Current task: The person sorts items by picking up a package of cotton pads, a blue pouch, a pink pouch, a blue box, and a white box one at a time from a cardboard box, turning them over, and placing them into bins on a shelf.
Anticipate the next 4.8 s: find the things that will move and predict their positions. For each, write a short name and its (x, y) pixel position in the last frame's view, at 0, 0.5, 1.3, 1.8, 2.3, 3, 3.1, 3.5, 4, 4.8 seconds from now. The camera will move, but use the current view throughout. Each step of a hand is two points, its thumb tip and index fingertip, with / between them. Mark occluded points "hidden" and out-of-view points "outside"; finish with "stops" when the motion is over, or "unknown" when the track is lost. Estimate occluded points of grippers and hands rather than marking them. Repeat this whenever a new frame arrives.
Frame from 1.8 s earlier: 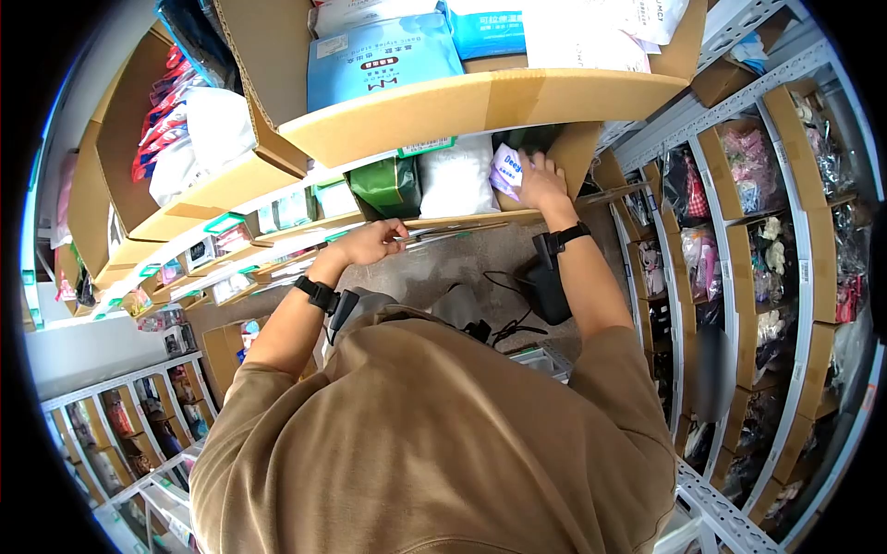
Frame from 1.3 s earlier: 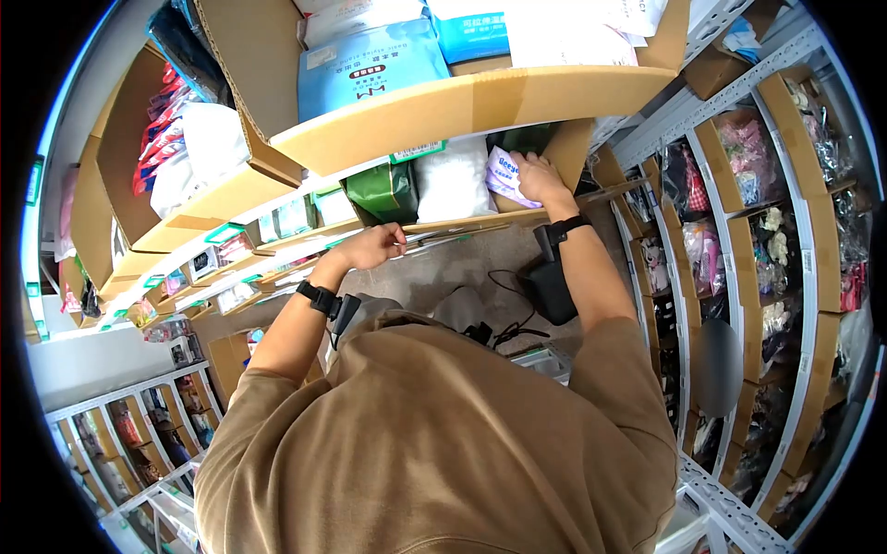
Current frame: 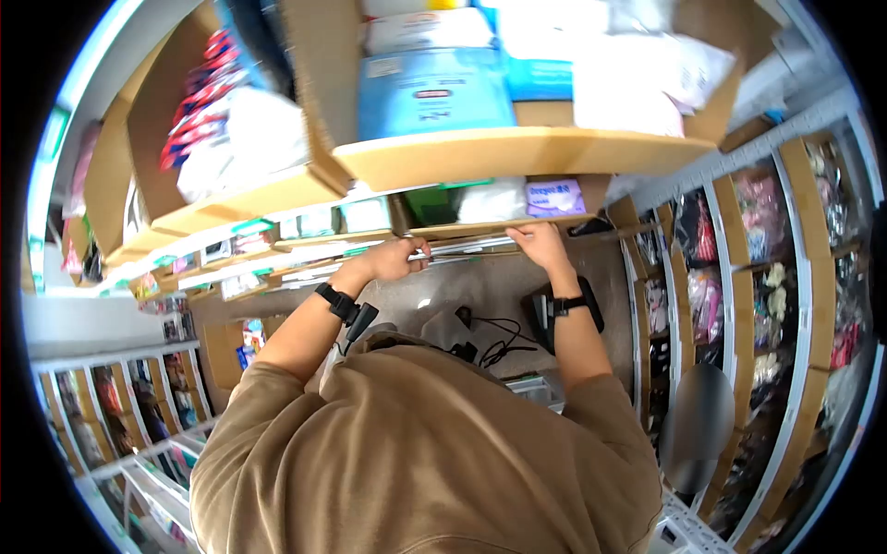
purple Deeyeo tissue pack: hidden hidden (290, 372) (290, 372) (290, 372) (295, 375) (289, 374) (219, 365) (124, 364) (91, 349)
flat turquoise pouch: hidden hidden hidden hidden hidden hidden hidden (215, 373) (121, 382) (95, 377)
left hand: (424, 259)/(424, 248) (259, 323)/(261, 313) (217, 377)/(220, 376) (238, 377)/(242, 377) (267, 380)/(271, 381) (262, 376)/(267, 379) (262, 378)/(267, 381) (216, 379)/(207, 385) (122, 385)/(121, 390) (88, 378)/(92, 380)
right hand: (509, 228)/(518, 227) (289, 314)/(292, 304) (191, 363)/(193, 361) (224, 348)/(226, 343) (284, 372)/(280, 364) (294, 376)/(297, 372) (291, 378)/(293, 373) (213, 358)/(216, 365) (127, 364)/(125, 361) (93, 346)/(90, 344)

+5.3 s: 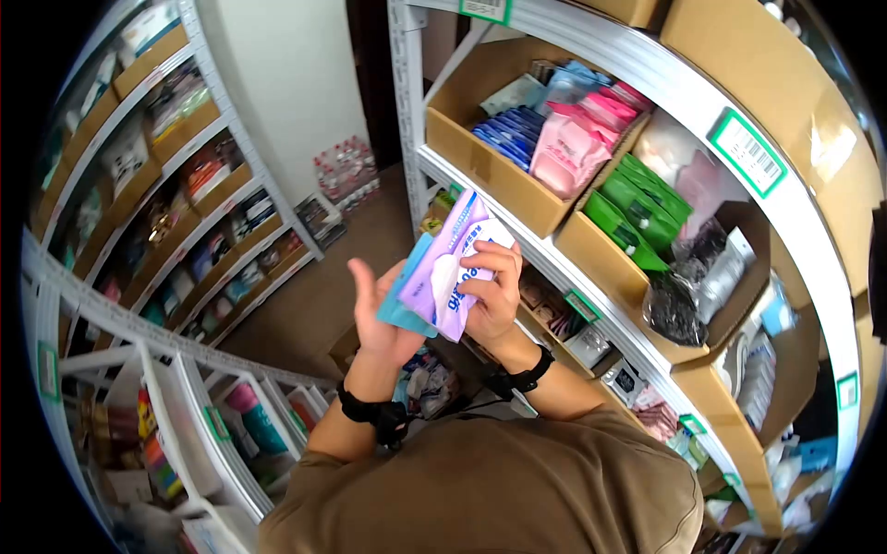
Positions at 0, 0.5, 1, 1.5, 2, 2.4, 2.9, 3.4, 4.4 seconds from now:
purple Deeyeo tissue pack: (455, 265) (513, 311) (508, 300) (596, 357) (696, 445) (728, 485) (749, 491) (753, 505) (743, 527)
flat turquoise pouch: (405, 289) (416, 281) (439, 283) (505, 306) (630, 384) (705, 453) (736, 452) (744, 482) (738, 526)
left hand: (356, 256)/(432, 244) (408, 280)/(439, 265) (437, 296)/(451, 284) (494, 308)/(510, 281) (631, 390)/(633, 358) (707, 461)/(709, 435) (729, 472)/(744, 433) (736, 498)/(751, 466) (730, 539)/(742, 517)
right hand: (456, 277)/(461, 285) (505, 304)/(526, 295) (567, 282)/(527, 267) (618, 381)/(632, 348) (713, 463)/(722, 438) (737, 498)/(747, 479) (748, 508)/(759, 493) (756, 518)/(764, 504) (743, 533)/(748, 531)

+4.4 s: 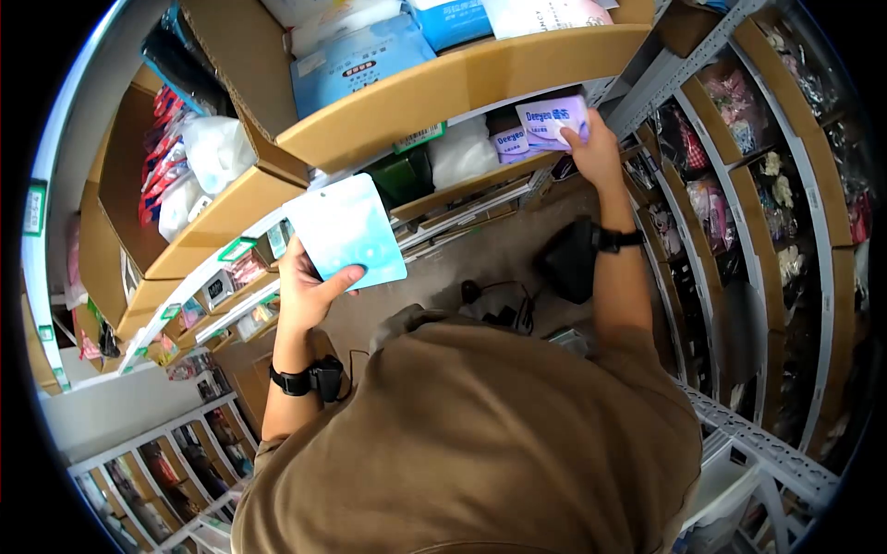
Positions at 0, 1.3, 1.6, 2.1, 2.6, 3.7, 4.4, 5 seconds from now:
purple Deeyeo tissue pack: (553, 122) (521, 141) stops
flat turquoise pouch: (345, 233) (293, 300) (237, 341) (193, 389) (187, 392) hidden hidden hidden
pink patterned wipes pack: hidden hidden hidden hidden hidden hidden (266, 375) (300, 348)
left hand: (358, 265)/(332, 217) (305, 332)/(282, 286) (253, 373)/(232, 341) (208, 409)/(195, 394) (196, 406)/(192, 400) (190, 433)/(189, 431) (266, 401)/(268, 401) (306, 348)/(305, 349)
right hand: (567, 126)/(577, 113) (304, 280)/(312, 281) (239, 328)/(247, 328) (189, 382)/(195, 380) (181, 384)/(185, 383) (185, 304)/(189, 295) (267, 366)/(268, 361) (281, 357)/(288, 357)

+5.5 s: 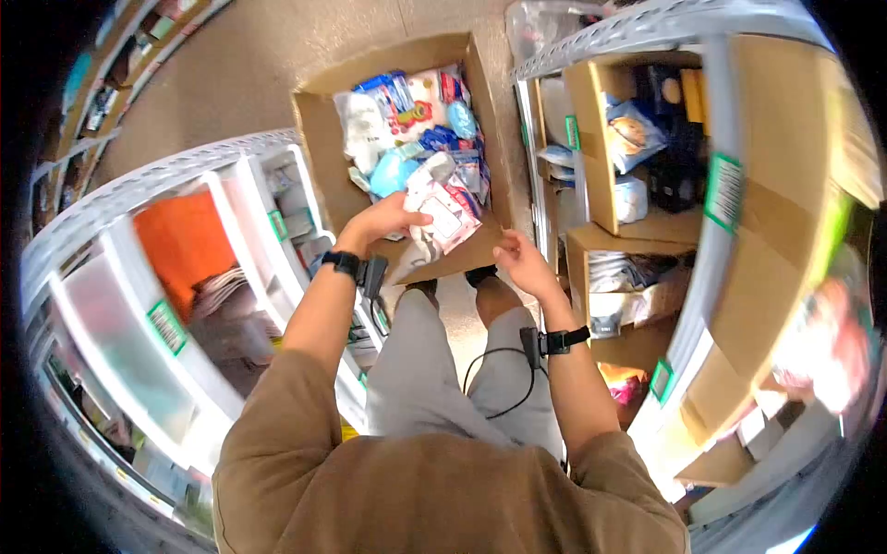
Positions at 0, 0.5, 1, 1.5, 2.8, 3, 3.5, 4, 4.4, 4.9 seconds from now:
white cotton pad bag with gray swirl: (419, 251) outside hidden hidden hidden hidden hidden outside outside outside
red and blue floss packet: (459, 204) outside hidden hidden hidden hidden hidden outside outside outside
pink patterned wipes pack: (441, 219) outside hidden hidden hidden hidden hidden hidden outside outside
left hand: (432, 216)/(433, 206) outside unknown
right hand: (495, 248)/(506, 231) outside unknown

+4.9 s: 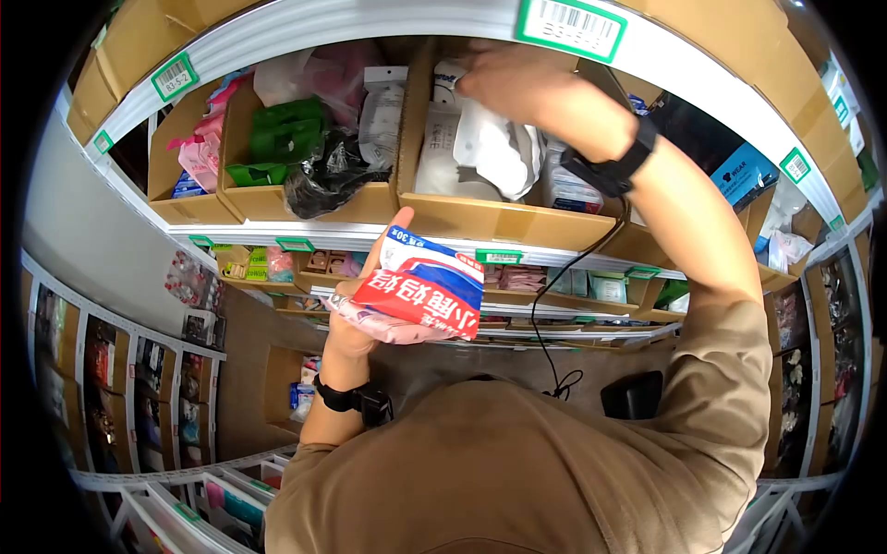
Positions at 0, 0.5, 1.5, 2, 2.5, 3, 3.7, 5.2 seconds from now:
white cotton pad bag with gray swirl: (493, 144) (472, 151) stops
red and blue floss packet: (423, 283) (340, 261) (595, 238) (684, 190) (652, 181) (634, 156) (641, 161) (726, 208)
pink patterned wipes pack: (385, 324) (296, 292) (507, 252) (633, 247) (640, 291) (605, 276) (554, 278) (739, 329)
left hand: (376, 276)/(409, 214) (254, 229)/(346, 198) (498, 252)/(498, 217) (631, 253)/(618, 222) (631, 295)/(619, 267) (600, 279)/(597, 259) (545, 261)/(555, 247) (720, 312)/(716, 310)
right hand: (485, 89)/(464, 81) (414, 169)/(432, 152) (620, 252)/(641, 193) (721, 204)/(719, 182) (677, 180)/(679, 168) (671, 162)/(650, 138) (669, 154)/(659, 139) (752, 321)/(741, 324)

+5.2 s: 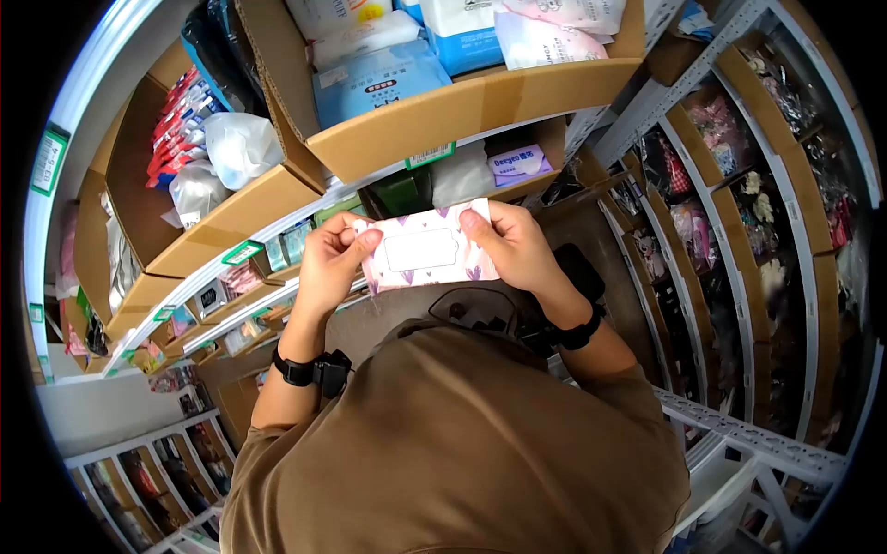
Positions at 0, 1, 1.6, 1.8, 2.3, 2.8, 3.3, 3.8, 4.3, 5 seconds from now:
pink patterned wipes pack: (427, 248) (242, 342) (189, 324) (188, 318) (210, 300) (187, 323) hidden hidden hidden hidden
left hand: (374, 233)/(374, 231) (217, 340)/(225, 351) (179, 373)/(180, 367) (182, 386)/(184, 382) (192, 399)/(194, 397) (209, 423)/(211, 422) (251, 426)/(254, 425) (287, 416)/(291, 424) (293, 420)/(295, 427) (286, 398)/(287, 401)
right hand: (463, 214)/(454, 224) (252, 317)/(252, 309) (189, 316)/(188, 308) (172, 302)/(178, 299) (205, 301)/(203, 285) (207, 388)/(202, 382) (231, 400)/(232, 392) (259, 380)/(252, 370) (260, 372)/(258, 368) (264, 371)/(261, 368)

